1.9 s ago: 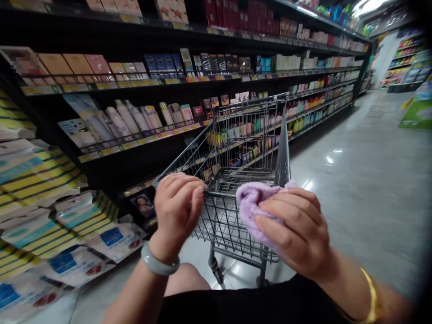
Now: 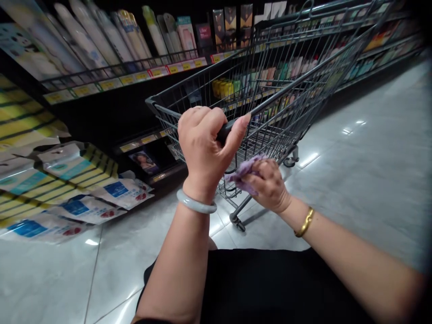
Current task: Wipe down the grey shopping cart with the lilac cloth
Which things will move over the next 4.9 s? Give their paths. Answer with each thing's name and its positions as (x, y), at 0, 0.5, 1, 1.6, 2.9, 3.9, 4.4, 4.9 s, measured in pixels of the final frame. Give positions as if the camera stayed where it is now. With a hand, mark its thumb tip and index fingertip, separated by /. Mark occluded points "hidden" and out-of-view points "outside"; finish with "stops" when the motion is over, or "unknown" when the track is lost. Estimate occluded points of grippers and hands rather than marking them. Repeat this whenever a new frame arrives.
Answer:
grey shopping cart: (257, 112) (255, 110) (257, 109) (253, 100) (278, 81) (274, 89) (259, 95) (264, 97)
lilac cloth: (247, 173) (247, 174) (236, 175) (237, 162) (242, 107) (231, 116) (232, 125) (248, 138)
left hand: (246, 114)/(223, 140) (234, 119)/(239, 115) (233, 121)/(236, 110) (221, 121)/(221, 113) (229, 93)/(217, 119) (217, 92)/(208, 128) (209, 88)/(200, 129) (240, 88)/(226, 108)
right hand: (239, 181)/(238, 176) (244, 176)/(243, 173) (230, 180)/(231, 178) (236, 167)/(233, 164) (243, 110)/(241, 100) (231, 116)/(229, 101) (212, 152)/(216, 133) (210, 165)/(206, 161)

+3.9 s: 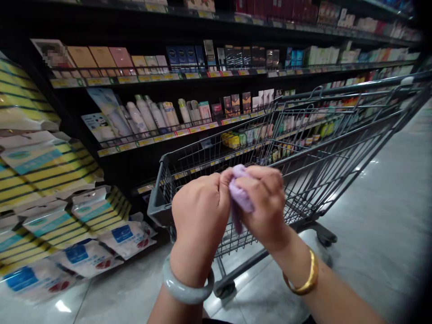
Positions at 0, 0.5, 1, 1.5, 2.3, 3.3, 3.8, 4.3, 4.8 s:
grey shopping cart: (270, 171) (260, 174) (263, 175) (255, 172) (262, 170) (255, 173) (257, 173) (261, 176) (258, 172)
lilac cloth: (240, 189) (241, 191) (255, 202) (259, 195) (257, 177) (257, 207) (246, 214) stops
left hand: (230, 174)/(223, 193) (225, 171)/(216, 193) (246, 172)/(236, 177) (243, 166)/(236, 184) (241, 169)/(236, 187) (229, 170)/(226, 187) (209, 171)/(209, 193) (237, 171)/(234, 190) (212, 172)/(212, 193)
right hand: (241, 188)/(239, 181) (225, 211)/(229, 198) (224, 224)/(220, 220) (257, 199)/(254, 199) (256, 183)/(251, 177) (222, 232)/(221, 235) (231, 236)/(229, 238) (231, 230)/(230, 231) (240, 221)/(238, 219)

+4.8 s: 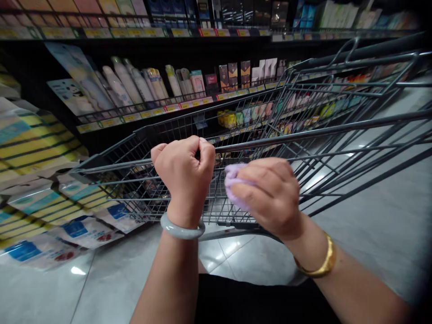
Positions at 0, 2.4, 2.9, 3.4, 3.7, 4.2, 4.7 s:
grey shopping cart: (250, 144) (239, 152) (246, 151) (243, 151) (242, 151) (245, 153) (242, 149)
lilac cloth: (236, 184) (314, 144) (314, 150) (313, 155) (268, 179) (252, 183) (241, 188)
left hand: (198, 143)/(199, 167) (252, 143)/(247, 149) (254, 142)/(248, 149) (238, 143)/(238, 147) (228, 142)/(226, 146) (238, 177)/(238, 183) (213, 180)/(212, 191)
right hand: (228, 194)/(226, 192) (291, 157)/(287, 154) unknown

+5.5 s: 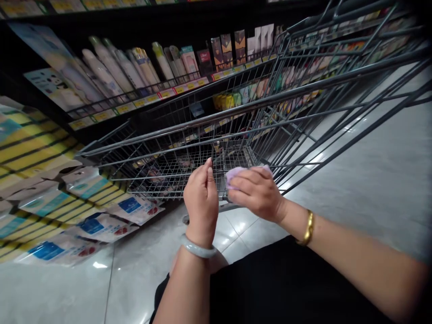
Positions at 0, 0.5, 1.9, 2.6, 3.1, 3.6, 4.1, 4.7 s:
lilac cloth: (240, 176) (253, 168) (269, 176) (264, 165) (272, 162) (260, 166) (258, 158) (259, 151)
left hand: (210, 171)/(213, 161) (230, 172)/(229, 168) (234, 168)/(238, 168) (222, 166)/(211, 152) (220, 166)/(218, 157) (225, 167)/(221, 158) (230, 170)/(223, 156) (239, 177)/(234, 155)
right hand: (231, 194)/(229, 194) (246, 183)/(245, 183) (248, 192)/(250, 194) (258, 177)/(255, 178) (258, 174)/(255, 174) (256, 171)/(254, 170) (249, 166)/(248, 162) (249, 166)/(244, 164)

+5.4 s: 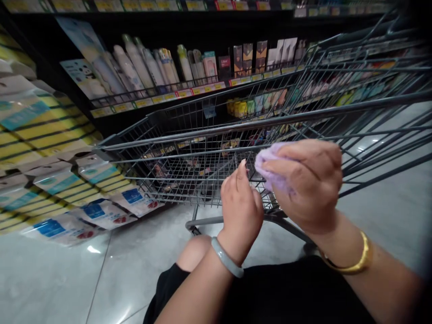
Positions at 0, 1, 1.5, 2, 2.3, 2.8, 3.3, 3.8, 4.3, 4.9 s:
grey shopping cart: (253, 132) (270, 116) (290, 132) (311, 129) (297, 130) (288, 130) (279, 132) (274, 131) (288, 129) (280, 125)
lilac cloth: (273, 165) (311, 130) (342, 142) (365, 159) (324, 184) (290, 200) (296, 195) (328, 175) outside (321, 115)
left hand: (250, 189)/(248, 164) (267, 115)/(252, 132) (262, 117)/(248, 140) (425, 110)/(366, 110) (420, 114)/(353, 117) (387, 116)/(340, 119) (365, 120)/(335, 118) (352, 128)/(355, 110) (278, 118)/(257, 138) (281, 119)/(265, 139)
right hand: (261, 175)/(259, 171) (275, 153)/(270, 152) (332, 154)/(336, 151) (344, 167)/(336, 166) (309, 191)/(305, 193) (279, 213)/(279, 216) (263, 202)/(251, 201) (259, 190)/(250, 186) outside (301, 145)/(294, 106)

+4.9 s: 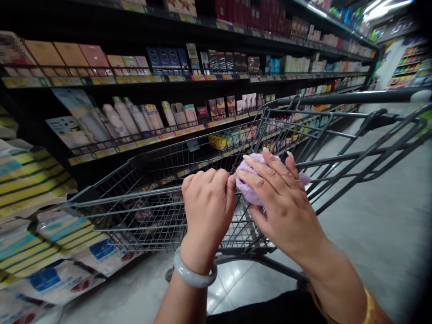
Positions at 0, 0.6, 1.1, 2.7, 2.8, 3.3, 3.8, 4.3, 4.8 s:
lilac cloth: (257, 177) (288, 175) (309, 172) (301, 175) (275, 177) (291, 176) (334, 169) (335, 174) (302, 173)
left hand: (234, 178)/(227, 190) (236, 178)/(228, 190) (239, 179)/(230, 191) (241, 178)/(231, 191) (241, 178)/(231, 191) (241, 178)/(231, 192) (240, 178)/(230, 192) (241, 178)/(231, 191) (238, 179)/(240, 174)
right hand: (250, 197)/(236, 174) (284, 176)/(283, 168) (291, 174)/(297, 162) (277, 184)/(277, 179) (269, 186)/(267, 185) (283, 180)/(283, 177) (303, 177)/(316, 166) (321, 175)/(340, 158) (286, 180)/(289, 178)

